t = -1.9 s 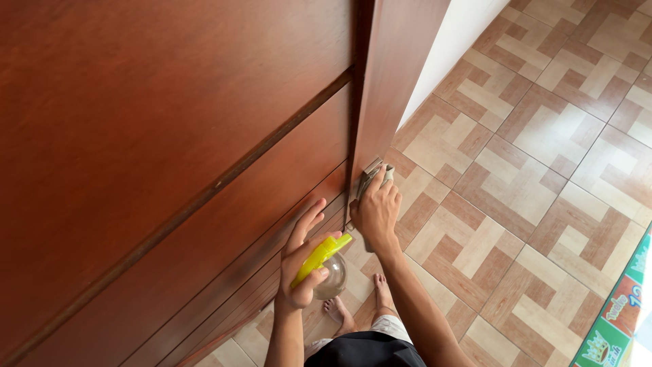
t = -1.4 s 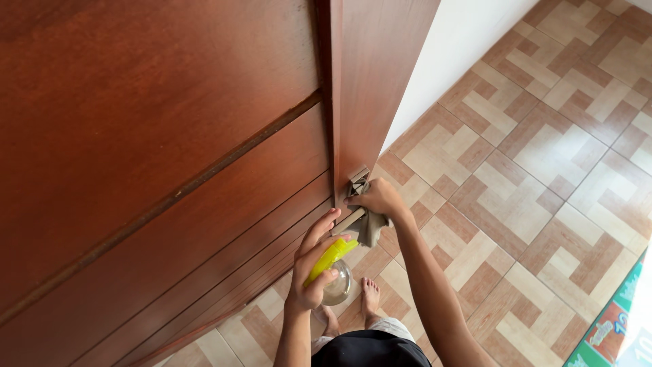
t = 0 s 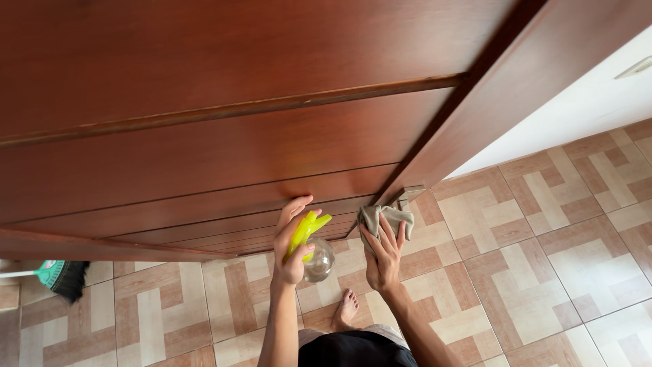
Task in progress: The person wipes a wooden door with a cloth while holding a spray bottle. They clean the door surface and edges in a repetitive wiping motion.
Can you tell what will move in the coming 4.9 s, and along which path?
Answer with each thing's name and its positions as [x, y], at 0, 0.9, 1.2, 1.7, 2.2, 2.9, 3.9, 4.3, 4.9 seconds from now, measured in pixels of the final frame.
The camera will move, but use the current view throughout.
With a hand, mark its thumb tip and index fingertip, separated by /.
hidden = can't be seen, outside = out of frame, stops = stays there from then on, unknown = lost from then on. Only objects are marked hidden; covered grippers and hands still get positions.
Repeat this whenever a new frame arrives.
clear spray bottle with yellow trigger: [314, 251] [218, 262] [175, 274] [133, 288] [88, 305] [89, 312] [91, 312] [106, 306] [156, 317]
grey-beige cleaning cloth: [386, 219] [335, 186] [296, 185] [232, 183] [116, 180] [221, 225] [176, 219] [184, 235] [196, 253]
left hand: [309, 249]/[317, 215] [212, 259]/[225, 224] [167, 270]/[175, 231] [128, 289]/[118, 247] [80, 311]/[81, 268] [82, 319]/[82, 279] [87, 316]/[87, 276] [99, 310]/[101, 272] [148, 305]/[184, 270]
right hand: [369, 245]/[364, 224] [307, 205]/[312, 202] [270, 198]/[295, 174] [209, 212]/[213, 187] [97, 208]/[70, 192] [212, 241]/[191, 231] [197, 231]/[186, 219] [194, 253]/[183, 237] [215, 232]/[208, 221]

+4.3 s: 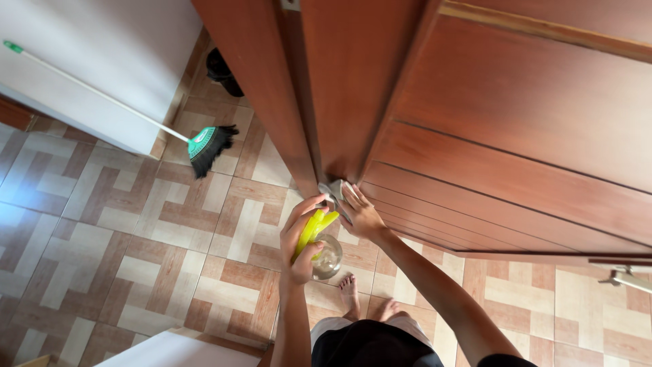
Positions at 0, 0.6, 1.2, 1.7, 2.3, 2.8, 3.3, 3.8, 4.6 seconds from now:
clear spray bottle with yellow trigger: [321, 248] [350, 276] [384, 272] [384, 272] [325, 242] [270, 214] [255, 207] [257, 207] [264, 212]
grey-beige cleaning cloth: [338, 196] [404, 233] [406, 229] [405, 237] [385, 229] [414, 202] [361, 204] [400, 211] [408, 206]
left hand: [315, 249]/[324, 213] [349, 263]/[382, 243] [366, 267]/[393, 220] [368, 270]/[394, 224] [324, 231]/[355, 201] [260, 209]/[306, 183] [248, 201]/[298, 182] [250, 201]/[301, 187] [257, 206]/[308, 192]
right hand: [340, 217]/[337, 198] [425, 220]/[427, 207] [421, 234]/[419, 212] [398, 248]/[392, 230] [405, 226]/[397, 204] [370, 210]/[407, 202] [337, 195]/[364, 197] [382, 207]/[392, 197] [387, 198]/[406, 202]

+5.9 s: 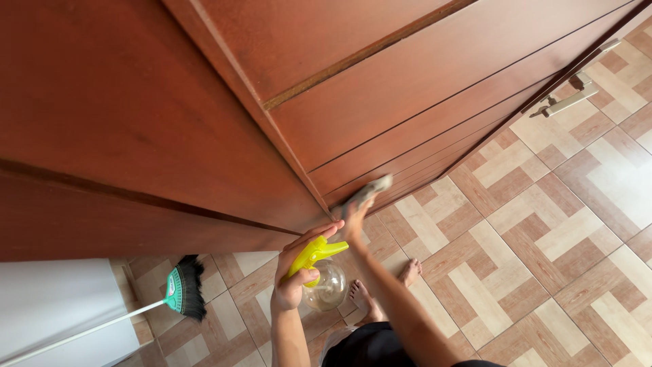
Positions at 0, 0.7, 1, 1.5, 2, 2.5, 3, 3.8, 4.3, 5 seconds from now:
clear spray bottle with yellow trigger: [323, 274] [331, 267] [335, 273] [350, 262] [360, 259] [374, 259] [386, 248] [398, 233] [388, 226] [391, 226]
grey-beige cleaning cloth: [367, 193] [353, 202] [426, 172] [376, 202] [450, 164] [467, 157] [384, 194] [414, 186] [460, 144] [432, 179]
left hand: [311, 276]/[333, 228] [319, 265]/[344, 220] [325, 272]/[352, 229] [342, 261]/[371, 220] [352, 257]/[381, 218] [367, 255]/[393, 218] [381, 243]/[409, 207] [397, 228]/[425, 203] [388, 220]/[411, 189] [393, 216]/[415, 189]
right hand: [353, 200]/[375, 189] [341, 213]/[343, 206] [423, 174]/[414, 167] [351, 222]/[366, 205] [428, 173]/[447, 164] [449, 163]/[445, 162] [367, 214]/[389, 198] [370, 210]/[390, 190] [423, 161]/[445, 141] [425, 177]/[418, 168]

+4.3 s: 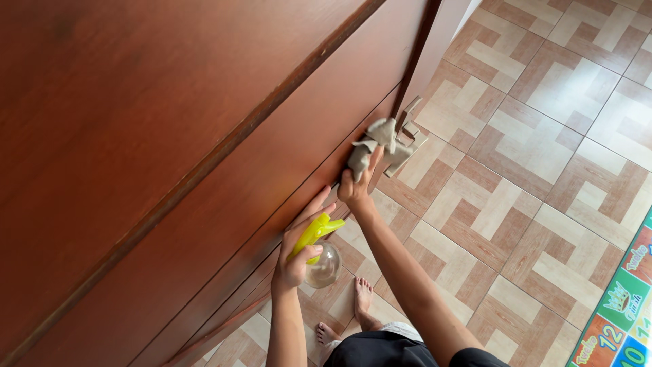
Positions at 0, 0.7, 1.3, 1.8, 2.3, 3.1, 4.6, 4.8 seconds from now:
clear spray bottle with yellow trigger: [319, 255] [321, 254] [318, 254] [321, 252] [314, 263] [265, 316] outside [191, 365]
grey-beige cleaning cloth: [377, 146] [372, 179] [389, 142] [365, 196] [381, 169] [331, 195] [261, 254] [254, 265]
left hand: [315, 250]/[333, 210] [319, 245]/[337, 209] [318, 249]/[334, 212] [321, 249]/[339, 211] [314, 259]/[330, 222] [260, 316]/[280, 271] outside/[182, 331] [180, 366]/[174, 328]
right hand: [349, 170]/[363, 147] [364, 179]/[357, 171] [357, 171]/[371, 145] [366, 191]/[357, 188] [378, 174]/[369, 167] [318, 208]/[333, 192] [266, 279]/[255, 256] [264, 292]/[252, 267]

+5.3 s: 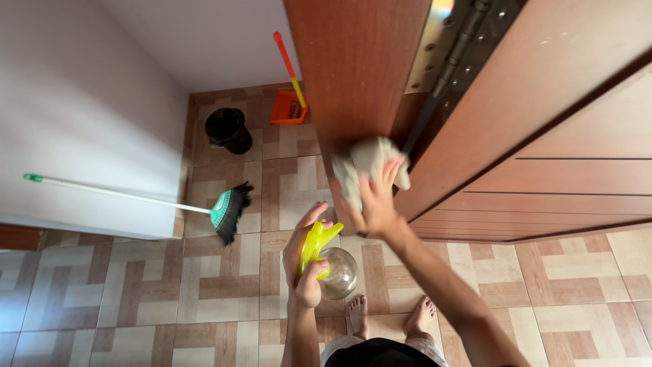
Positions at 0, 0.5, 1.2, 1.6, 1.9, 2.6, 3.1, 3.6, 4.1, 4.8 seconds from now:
clear spray bottle with yellow trigger: [331, 264] [319, 264] [323, 264] [319, 265] [320, 265] [321, 266] [321, 267] [320, 270] [311, 273] [308, 274]
grey-beige cleaning cloth: [371, 168] [359, 192] [376, 170] [371, 147] [360, 198] [380, 130] [360, 179] [360, 206] [349, 117] [353, 183]
left hand: [320, 266]/[328, 224] [313, 263]/[319, 223] [316, 264]/[322, 224] [314, 263]/[322, 224] [310, 265]/[319, 225] [312, 266]/[321, 227] [311, 266]/[320, 226] [310, 269]/[320, 230] [301, 274]/[311, 231] [299, 276]/[307, 232]
right hand: [351, 200]/[351, 170] [343, 208]/[345, 190] [357, 190]/[399, 174] [352, 160]/[381, 138] [350, 205]/[360, 187] [361, 169]/[401, 126] [348, 197]/[365, 176] [348, 224]/[367, 203] [303, 134]/[329, 98] [334, 196]/[356, 174]

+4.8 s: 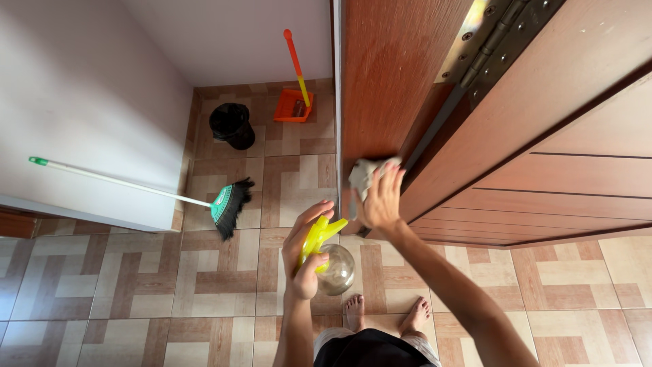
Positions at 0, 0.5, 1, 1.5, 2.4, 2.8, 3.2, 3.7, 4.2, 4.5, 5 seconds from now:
clear spray bottle with yellow trigger: [329, 260] [324, 258] [309, 265] [307, 262] [334, 268] [337, 267] [339, 269] [342, 271] [323, 274] stops
grey-beige cleaning cloth: [371, 176] [376, 124] [361, 204] [355, 236] [406, 147] [379, 197] [371, 216] [418, 158] [371, 215] [373, 228] [373, 210]
left hand: [321, 261]/[330, 218] [317, 259]/[326, 216] [302, 264]/[308, 223] [296, 265]/[304, 222] [326, 269]/[340, 228] [330, 266]/[343, 225] [332, 269]/[345, 227] [335, 272]/[347, 230] [315, 274]/[326, 235] stops
right hand: [350, 188]/[374, 167] [329, 111]/[374, 89] [340, 203]/[346, 184] [384, 228]/[383, 217] [386, 165]/[392, 140] [367, 214]/[371, 191] [355, 237]/[369, 215] [382, 156]/[390, 136] [358, 220]/[361, 206] [368, 232]/[368, 223] [375, 222]/[383, 210]

